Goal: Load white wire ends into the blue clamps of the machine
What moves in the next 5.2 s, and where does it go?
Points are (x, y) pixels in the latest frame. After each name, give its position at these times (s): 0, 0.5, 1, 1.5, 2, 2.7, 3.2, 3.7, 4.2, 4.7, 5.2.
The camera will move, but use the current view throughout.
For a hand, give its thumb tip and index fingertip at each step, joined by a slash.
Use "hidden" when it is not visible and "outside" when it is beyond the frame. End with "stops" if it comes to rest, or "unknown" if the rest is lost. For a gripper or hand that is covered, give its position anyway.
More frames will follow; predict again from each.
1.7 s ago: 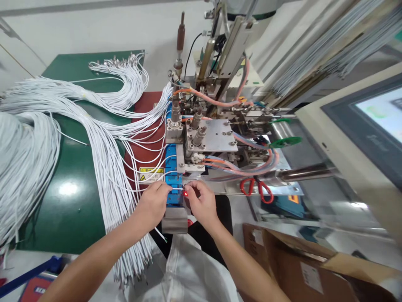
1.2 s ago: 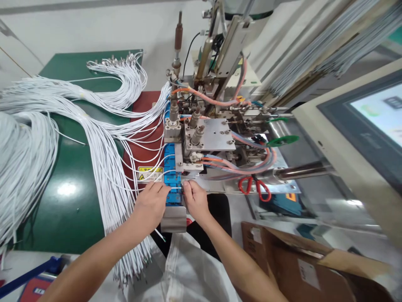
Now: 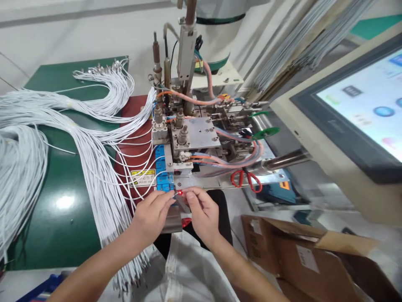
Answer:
white wire: (176, 194) (174, 196) (172, 194) (173, 195) (174, 195) (174, 195) (172, 194) (169, 198) (170, 196) (168, 196) (169, 193)
left hand: (170, 201)/(175, 193) (170, 198)/(174, 199) (170, 197)/(171, 197) (170, 200)/(173, 196) (170, 198)/(173, 197) (171, 199)/(173, 198) (171, 197)/(170, 198) (168, 201)/(169, 201) (166, 199)/(169, 200) (167, 199)/(169, 202) (168, 196)/(169, 194)
right hand: (189, 193)/(183, 193) (179, 195)/(177, 200) (177, 197)/(174, 199) (178, 194)/(177, 199) (178, 193)/(177, 197) (178, 195)/(177, 200) (174, 194)/(175, 198) (172, 195)/(174, 199) (175, 197)/(172, 200) (173, 195)/(171, 201) (174, 192)/(174, 195)

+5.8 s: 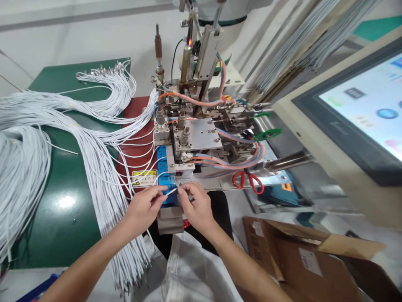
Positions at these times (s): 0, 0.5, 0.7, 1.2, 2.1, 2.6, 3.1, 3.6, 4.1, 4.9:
white wire: (170, 192) (170, 189) (170, 189) (170, 189) (162, 173) stops
white wire: hidden hidden hidden hidden (148, 228) (170, 226) (180, 194) (175, 195) (173, 194) (173, 203)
left hand: (166, 197)/(170, 188) (161, 191)/(165, 192) (161, 191)/(165, 192) (161, 191)/(166, 191) (148, 228)/(144, 234) (163, 223)/(161, 226) (172, 202)/(179, 193) (170, 198)/(174, 201) (170, 197)/(173, 199) (169, 207)/(171, 213)
right hand: (182, 191)/(179, 194) (181, 189)/(180, 193) (181, 188)/(180, 194) (180, 182)/(182, 194) (198, 181)/(193, 193) (200, 191)/(190, 202) (190, 192)/(182, 192) (179, 195)/(178, 201) (177, 193)/(176, 196) (177, 202)/(176, 208)

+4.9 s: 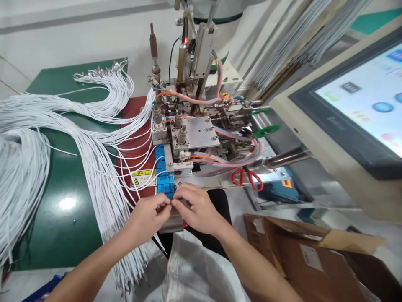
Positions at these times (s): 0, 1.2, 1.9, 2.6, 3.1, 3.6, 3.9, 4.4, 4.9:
white wire: (171, 202) (172, 195) (167, 188) (167, 189) (168, 189) (161, 172) stops
white wire: (160, 244) (160, 244) (160, 244) (160, 244) (160, 244) (150, 234) (157, 238) (163, 226) (172, 208)
left hand: (168, 206)/(170, 212) (170, 199)/(171, 190) (158, 189)/(163, 188) (157, 190)/(164, 191) (157, 192)/(162, 193) (149, 227)/(150, 227) (154, 230)/(147, 233) (157, 223)/(158, 227) (166, 211)/(174, 198)
right hand: (175, 200)/(174, 207) (178, 194)/(176, 199) (180, 187)/(179, 192) (179, 183)/(178, 191) (178, 182)/(182, 194) (197, 177)/(193, 188) (193, 183)/(192, 195) (176, 234)/(173, 234) (182, 207)/(178, 210)

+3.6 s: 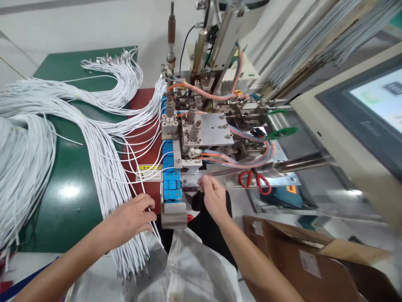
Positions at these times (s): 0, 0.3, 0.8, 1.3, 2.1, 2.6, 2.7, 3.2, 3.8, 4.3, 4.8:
white wire: (155, 229) (162, 234) (168, 222) (179, 204) (182, 193) (181, 192) (180, 193) (178, 194) (177, 194) (177, 192) (176, 187)
left hand: (153, 221)/(154, 221) (158, 224)/(151, 227) (162, 218)/(162, 222) (172, 207)/(180, 195) (178, 196)/(180, 196) (176, 195)/(178, 195) (176, 196)/(178, 196) (176, 195)/(176, 199) (173, 197)/(173, 199) (175, 197)/(178, 187) (166, 190)/(171, 189)
right hand: (205, 176)/(200, 186) (201, 181)/(198, 193) (182, 231)/(179, 231) (189, 205)/(185, 207) (185, 193)/(184, 196) (186, 191)/(183, 197) (185, 192)/(183, 198) (181, 192)/(181, 196) (182, 193)/(181, 202) (182, 192)/(180, 197) (187, 185)/(184, 189)

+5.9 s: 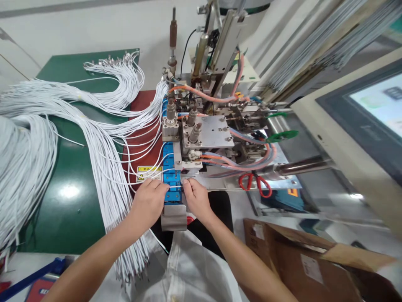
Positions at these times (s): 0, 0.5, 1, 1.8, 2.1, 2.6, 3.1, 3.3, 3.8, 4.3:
white wire: (175, 187) (168, 170) stops
white wire: (159, 242) (154, 239) (184, 198) (182, 194) (181, 194) (180, 197) (181, 194) (181, 194) (178, 193) (173, 186)
left hand: (164, 189)/(169, 190) (150, 230)/(147, 233) (181, 203)/(186, 188) (178, 197)/(181, 197) (177, 198)/(180, 197) (175, 201)/(178, 204) (178, 198)/(178, 193) (177, 197)/(178, 193) (172, 197)/(174, 188) (162, 188)/(168, 189)
right hand: (184, 180)/(187, 193) (209, 178)/(202, 190) (194, 196)/(190, 200) (186, 194)/(184, 198) (185, 195)/(183, 199) (184, 196)/(185, 203) (186, 192)/(184, 195) (184, 192)/(184, 196) (188, 190)/(186, 196) (185, 186)/(185, 191)

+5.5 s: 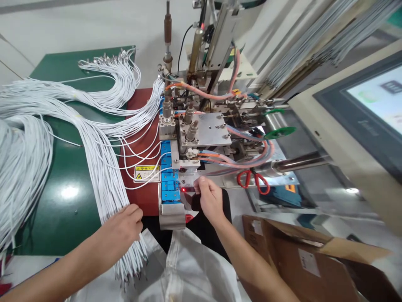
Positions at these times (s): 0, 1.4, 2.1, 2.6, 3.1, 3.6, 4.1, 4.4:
white wire: (139, 230) (180, 194) (178, 197) (176, 193) (175, 197) (177, 195) (176, 193) (172, 186)
left hand: (140, 232)/(136, 237) (174, 196)/(181, 196) (175, 199)/(176, 213) (173, 197)/(177, 198) (171, 202)/(175, 207) (173, 199)/(176, 197) (172, 198)/(174, 189) (163, 187)/(168, 187)
right hand: (201, 178)/(197, 191) (188, 195)/(184, 195) (183, 197)/(181, 201) (181, 194)/(179, 198) (181, 197)/(179, 205) (183, 194)/(180, 201) (186, 191)/(184, 196) (185, 186)/(183, 190)

